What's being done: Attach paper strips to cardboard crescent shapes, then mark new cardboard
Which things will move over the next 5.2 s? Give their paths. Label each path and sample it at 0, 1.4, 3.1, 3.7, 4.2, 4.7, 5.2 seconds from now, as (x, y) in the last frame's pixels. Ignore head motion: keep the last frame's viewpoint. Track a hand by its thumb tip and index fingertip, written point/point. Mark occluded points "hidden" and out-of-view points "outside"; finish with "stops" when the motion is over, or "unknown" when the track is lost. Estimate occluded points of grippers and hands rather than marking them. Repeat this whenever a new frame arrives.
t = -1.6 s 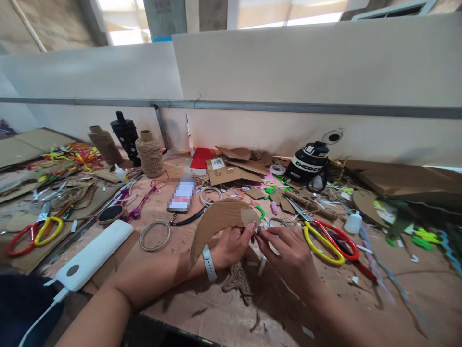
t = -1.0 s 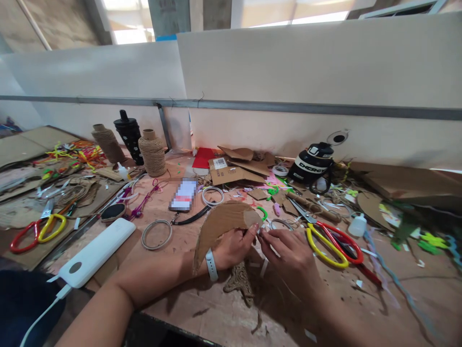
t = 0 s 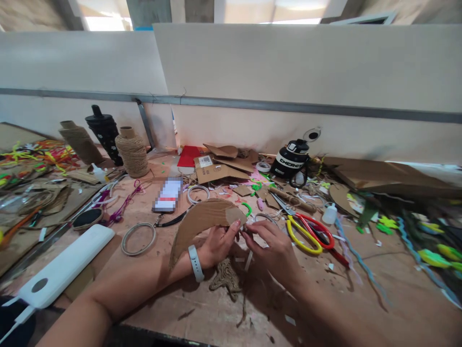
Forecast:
cardboard crescent: (204, 213) (204, 213) hidden (201, 210) (201, 207) (241, 196) (242, 204)
small white paper strip: hidden hidden (248, 228) (242, 223) (247, 221) (280, 242) hidden
right hand: (248, 232)/(244, 231) (247, 233)/(242, 230) (241, 230)/(242, 216) (244, 227)/(244, 218) (247, 226)/(246, 227) (265, 227)/(260, 223) (256, 228)/(251, 225)

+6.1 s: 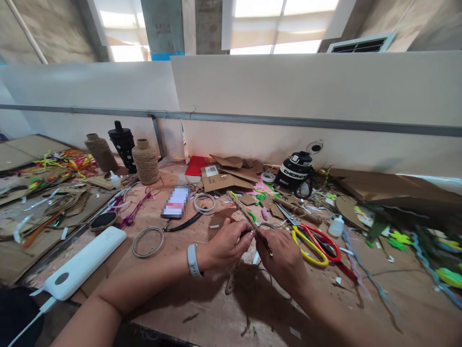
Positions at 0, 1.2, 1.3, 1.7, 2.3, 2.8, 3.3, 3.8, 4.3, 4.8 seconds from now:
right hand: (258, 237)/(253, 232) (257, 238)/(254, 235) (257, 238)/(254, 235) (257, 240)/(253, 230) (259, 239)/(252, 230) (259, 239)/(250, 229) (259, 242)/(252, 231) (259, 238)/(253, 243) stops

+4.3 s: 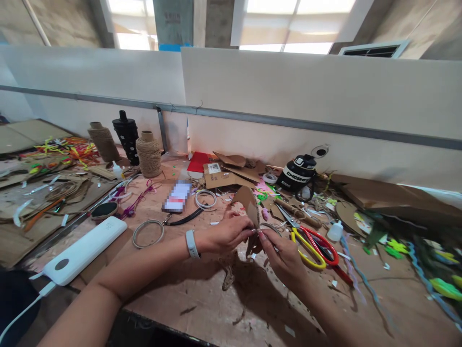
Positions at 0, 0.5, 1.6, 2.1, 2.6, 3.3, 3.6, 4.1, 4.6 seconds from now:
left hand: (253, 232)/(252, 234) (253, 231)/(250, 236) (252, 233)/(250, 236) (252, 232)/(250, 236) (252, 232)/(250, 235) (253, 236)/(250, 237) (250, 239)/(249, 239) (248, 243)/(247, 243) (247, 243)/(244, 246)
right hand: (260, 235)/(255, 244) (258, 237)/(253, 241) (259, 238)/(253, 241) (258, 237)/(252, 241) (258, 239)/(251, 239) (257, 238)/(251, 239) (257, 240)/(249, 236) stops

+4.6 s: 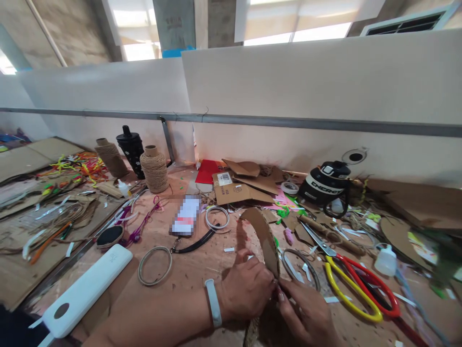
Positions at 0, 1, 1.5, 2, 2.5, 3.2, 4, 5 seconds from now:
cardboard crescent: (265, 237) (259, 214) stops
twine-wrapped star: (252, 333) (257, 315) stops
left hand: (270, 284)/(267, 286) (270, 253)/(266, 251) (268, 255)/(265, 254) (270, 256)/(265, 253) (268, 255)/(264, 254) (268, 254)/(264, 252) (268, 254)/(265, 252) (268, 252)/(266, 248)
right hand: (283, 292)/(274, 285) (281, 253)/(271, 249) (279, 259)/(269, 253) stops

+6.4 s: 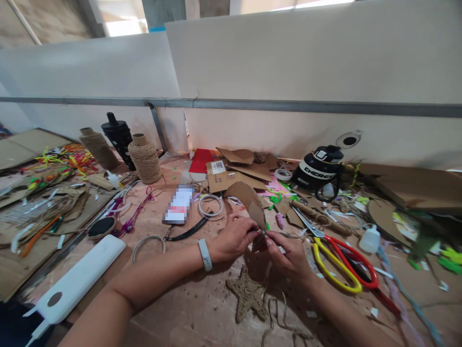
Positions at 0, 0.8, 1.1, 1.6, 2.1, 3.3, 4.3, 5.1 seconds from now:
cardboard crescent: (250, 200) (249, 200) (251, 199) (251, 203) (248, 206) (248, 201) (248, 211) (253, 207)
twine-wrapped star: (248, 293) (248, 293) (244, 290) (240, 297) (239, 297) (238, 284) (248, 295) (255, 291)
left hand: (257, 233)/(258, 233) (258, 235)/(258, 235) (256, 228)/(257, 229) (261, 233)/(262, 232) (257, 237)/(257, 239) (262, 231)/(262, 232) (261, 249)/(256, 250) (272, 236)/(263, 243)
right hand: (267, 239)/(256, 239) (266, 239)/(258, 239) (267, 237)/(257, 239) (268, 240)/(263, 228) (265, 243)/(260, 232) (271, 242)/(265, 240) (266, 254)/(260, 242) (270, 246)/(264, 247)

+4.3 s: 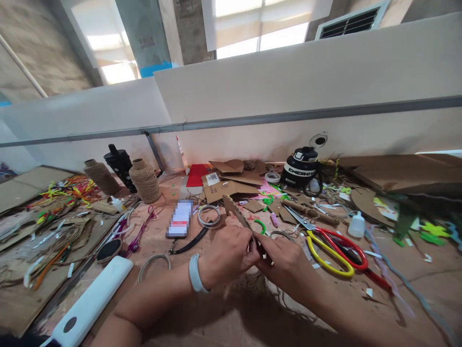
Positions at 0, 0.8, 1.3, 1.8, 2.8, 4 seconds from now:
cardboard crescent: (238, 213) (241, 209) (239, 205) (259, 183) (227, 204) (210, 208)
twine-wrapped star: (247, 287) (251, 281) (248, 284) (289, 250) (269, 284) (277, 305)
small white paper strip: hidden (255, 230) (253, 224) (246, 246) hidden hidden
left hand: (254, 245)/(250, 246) (258, 229)/(253, 238) (252, 225)/(252, 234) (254, 231)/(250, 243) (249, 220)/(250, 221) (232, 212)/(231, 216)
right hand: (256, 247)/(251, 238) (259, 240)/(256, 242) (262, 234)/(260, 232) (289, 213)/(291, 208) (263, 229)/(258, 225) (292, 302)/(269, 269)

